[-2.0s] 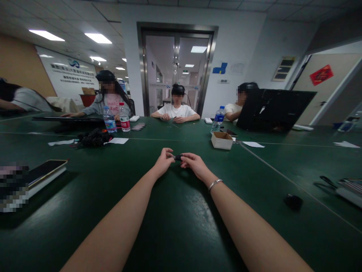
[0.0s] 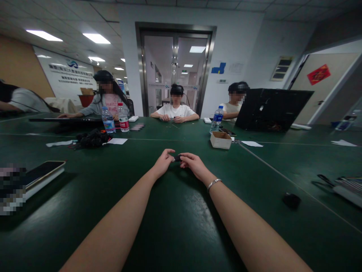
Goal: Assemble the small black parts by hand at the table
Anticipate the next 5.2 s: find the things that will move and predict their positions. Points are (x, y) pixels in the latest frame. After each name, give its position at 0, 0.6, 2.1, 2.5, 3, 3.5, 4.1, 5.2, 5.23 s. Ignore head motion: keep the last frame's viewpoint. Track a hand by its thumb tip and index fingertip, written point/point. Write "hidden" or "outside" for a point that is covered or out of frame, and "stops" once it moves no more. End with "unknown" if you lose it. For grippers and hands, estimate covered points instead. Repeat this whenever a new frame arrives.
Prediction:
left hand: (173, 158)/(174, 152) (175, 155)/(174, 160) (176, 154)/(175, 164) (177, 154)/(175, 161) (177, 155)/(176, 163) (177, 155)/(176, 163) (178, 156)/(176, 161) stops

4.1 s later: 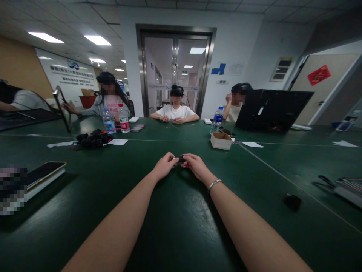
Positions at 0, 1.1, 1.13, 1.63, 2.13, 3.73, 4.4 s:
left hand: (178, 157)/(176, 162) (177, 154)/(176, 162) (177, 155)/(176, 161) (176, 155)/(175, 162) (173, 151)/(176, 156) (93, 164)/(87, 169) (83, 168)/(80, 172)
right hand: (182, 156)/(182, 156) (183, 156)/(181, 156) (183, 156)/(181, 156) (182, 158)/(181, 157) (172, 165)/(174, 163) (269, 183)/(277, 179) (197, 174)/(195, 173)

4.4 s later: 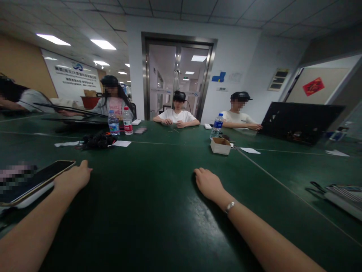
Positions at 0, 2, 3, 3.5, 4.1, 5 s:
small silver metal connector: hidden hidden (188, 160) hidden hidden (180, 160)
right hand: (199, 176)/(196, 175) (176, 171)/(174, 169) (188, 156)/(187, 155) (186, 160)/(187, 154) (188, 179)/(186, 169) (180, 169)/(187, 172)

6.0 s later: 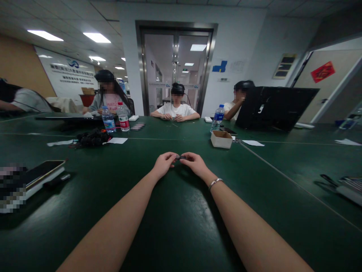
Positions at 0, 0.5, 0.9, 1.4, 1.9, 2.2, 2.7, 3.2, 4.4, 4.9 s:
left hand: (177, 155)/(179, 157) (178, 155)/(178, 158) (178, 155)/(178, 158) (179, 157)/(176, 155) (178, 154)/(174, 159) (176, 152)/(173, 162) (175, 152)/(173, 164) (176, 153)/(173, 164) (178, 155)/(177, 161) (179, 156)/(177, 159)

